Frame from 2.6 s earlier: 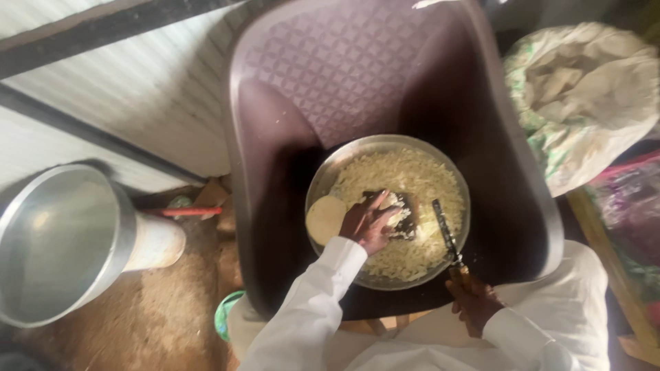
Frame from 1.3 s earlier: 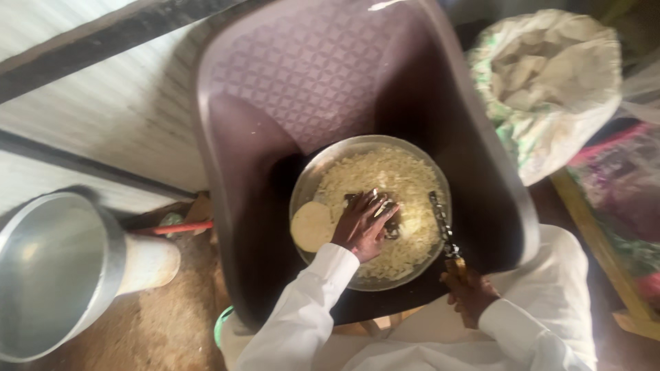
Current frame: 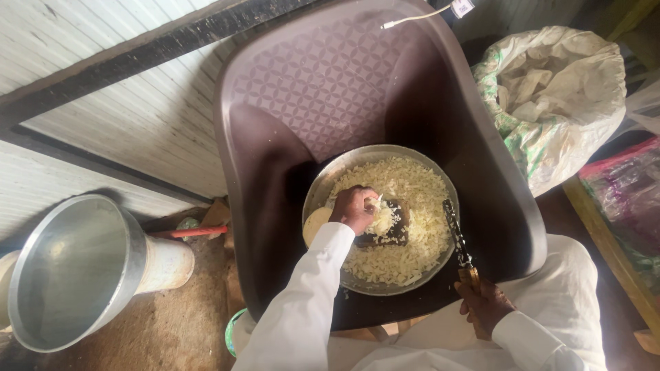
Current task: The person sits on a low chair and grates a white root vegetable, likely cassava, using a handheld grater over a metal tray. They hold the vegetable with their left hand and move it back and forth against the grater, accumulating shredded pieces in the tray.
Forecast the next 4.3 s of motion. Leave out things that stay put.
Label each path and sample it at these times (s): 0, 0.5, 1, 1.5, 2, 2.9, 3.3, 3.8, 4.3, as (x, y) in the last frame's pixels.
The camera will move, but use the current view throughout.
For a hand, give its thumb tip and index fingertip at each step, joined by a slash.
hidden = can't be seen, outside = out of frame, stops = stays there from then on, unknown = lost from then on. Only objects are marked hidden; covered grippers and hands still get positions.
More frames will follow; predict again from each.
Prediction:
knife with dark blade and wooden handle: (462, 253) (452, 247) (432, 240) (429, 234) (403, 228) (404, 237) (400, 226) (401, 232) (394, 236)
left hand: (372, 206)/(376, 198) (374, 217)/(379, 205) (372, 198)/(370, 187) (376, 204)/(375, 198) (371, 193)/(368, 200) (378, 191)/(358, 179) (374, 190)/(354, 176) (366, 193)/(347, 176) (366, 191)/(343, 177)
right hand: (457, 286)/(459, 286) (450, 284)/(453, 284) (432, 273)/(431, 270) (429, 267)/(431, 264) (404, 255)/(407, 256) (404, 259)/(414, 257) (402, 246)/(409, 253) (402, 252)/(411, 259) (395, 255)/(404, 260)

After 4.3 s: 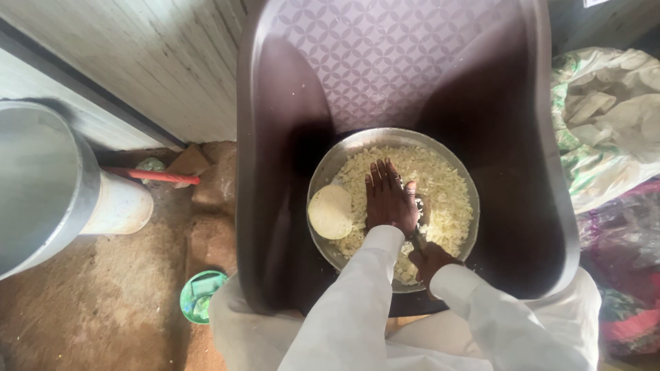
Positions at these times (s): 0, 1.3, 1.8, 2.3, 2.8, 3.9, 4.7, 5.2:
knife with dark blade and wooden handle: (417, 236) (413, 241) (414, 242) (405, 248) (407, 249) (419, 249) (466, 271) (425, 237)
left hand: (412, 183)/(386, 161) (409, 180)/(380, 162) (408, 177)/(379, 162) (405, 175)/(376, 161) (403, 177)/(375, 159) (400, 179)/(388, 160) (435, 220)/(431, 207) (408, 205)/(408, 178)
right hand: (415, 257)/(420, 263) (413, 261)/(415, 266) (410, 260)/(411, 260) (409, 261)/(416, 262) (410, 265)/(416, 269) (433, 288)/(438, 289) (469, 313)/(468, 307) (423, 266)/(422, 272)

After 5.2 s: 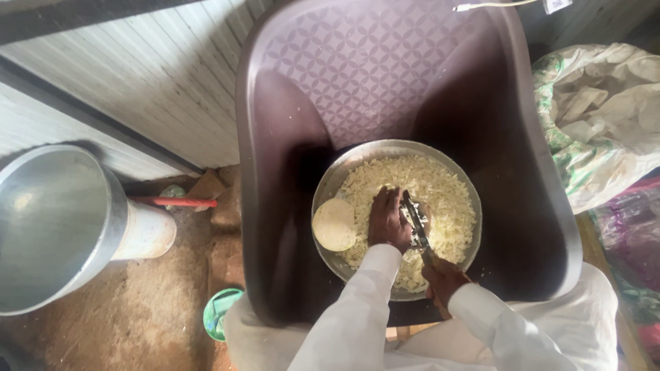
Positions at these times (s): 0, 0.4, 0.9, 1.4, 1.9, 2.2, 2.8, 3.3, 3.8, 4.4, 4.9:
knife with dark blade and wooden handle: (423, 239) (411, 242) (405, 245) (401, 253) (400, 254) (408, 245) (401, 256) (414, 246) (410, 246) (417, 247) (415, 250)
left hand: (400, 210)/(397, 183) (396, 188)/(370, 172) (388, 186)/(362, 172) (385, 185)/(358, 173) (380, 187)/(355, 173) (377, 189)/(354, 176) (373, 186)/(352, 173) (362, 184)/(361, 165) (382, 216)/(370, 207) (378, 224)/(384, 217) (375, 222)/(376, 218)
right hand: (423, 268)/(424, 275) (407, 256)/(412, 265) (405, 261)/(412, 264) (407, 269)/(414, 271) (406, 280)/(415, 279) (412, 275)/(413, 273) (412, 291)/(422, 288) (419, 278)/(425, 278) (418, 280)/(429, 275) (430, 281)/(441, 280) (426, 281)/(437, 282)

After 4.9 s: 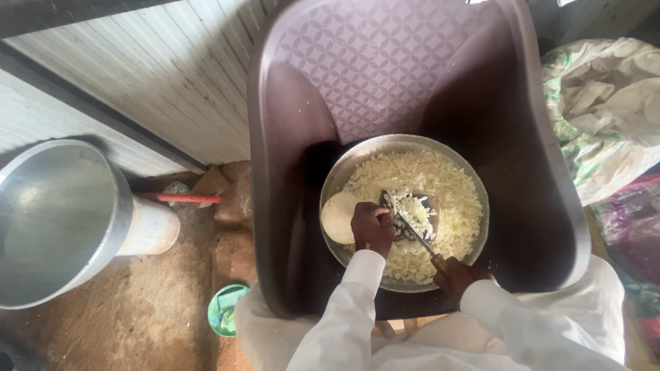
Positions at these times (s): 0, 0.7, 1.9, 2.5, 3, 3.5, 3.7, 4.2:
knife with dark blade and wooden handle: (423, 242) (427, 230) (412, 242) (474, 253) (470, 254) (450, 243) (438, 242) (427, 239)
left hand: (384, 214)/(385, 211) (391, 226)/(385, 214) (387, 221)/(387, 218) (442, 213)/(415, 180) (434, 216)/(428, 206) (412, 210)/(416, 200) (407, 204)/(410, 184) (414, 187)/(386, 166)
right hand: (434, 273)/(445, 274) (436, 265)/(449, 265) (421, 277)/(433, 274) (478, 294)/(483, 298) (472, 296)/(476, 298) (453, 277)/(453, 276) (439, 275)/(442, 277) (428, 269)/(440, 267)

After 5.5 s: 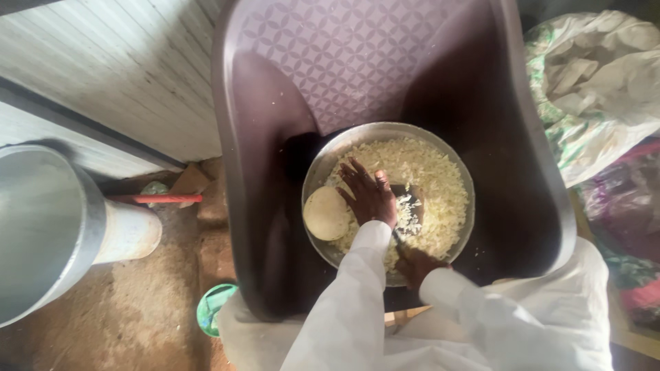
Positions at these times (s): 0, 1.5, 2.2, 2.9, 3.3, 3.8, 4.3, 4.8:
knife with dark blade and wooden handle: (398, 240) (394, 245) (430, 231) (390, 231) (430, 231) (464, 237) (461, 245) (461, 245)
handful of chopped white vegetable: hidden hidden hidden hidden hidden hidden (403, 179) (386, 191)
left hand: (382, 175)/(351, 161) (373, 174)/(342, 164) (368, 178)/(359, 155) (319, 199)/(319, 180) (365, 199)/(357, 183) (424, 181)/(393, 153) (406, 187)/(412, 178) (400, 188)/(400, 184)
right hand: (396, 266)/(407, 266) (404, 275)/(413, 273) (439, 262)/(445, 261) (394, 251)/(399, 247) (426, 264)/(427, 258) (463, 272)/(465, 273) (465, 285)/(465, 285) (465, 287)/(463, 285)

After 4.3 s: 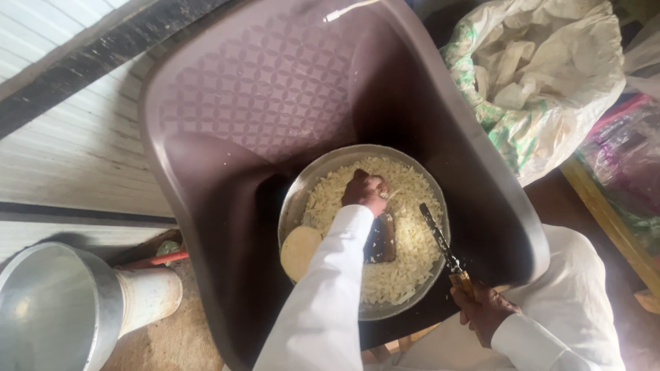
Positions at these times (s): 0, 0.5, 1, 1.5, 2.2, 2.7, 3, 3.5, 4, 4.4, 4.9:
knife with dark blade and wooden handle: (447, 253) (448, 252) (453, 249) (465, 257) (459, 254) (459, 255) (462, 255) (458, 255) (452, 257) (451, 258) (457, 260)
handful of chopped white vegetable: (382, 192) (367, 206) (374, 210) (373, 216) (370, 224) (370, 224) (370, 224) (370, 224) (375, 223) (371, 223) (370, 230)
left hand: (380, 202)/(385, 193) (374, 204)/(374, 200) (384, 223)/(388, 209) (407, 185)/(417, 180) (343, 197)/(345, 196) (384, 197)/(370, 187) (372, 196)/(370, 191) (363, 213)/(365, 207) (365, 238)/(379, 223) (375, 237)/(365, 202) (365, 239)/(366, 222)
right hand: (454, 294)/(457, 293) (456, 297)/(457, 293) (457, 290)/(455, 290) (465, 297)/(465, 299) (462, 297)/(462, 300) (462, 297)/(465, 305) (463, 297)/(463, 301) (460, 296)/(460, 294) (455, 299)/(453, 294) (454, 301)/(453, 298) (458, 302)/(460, 302)

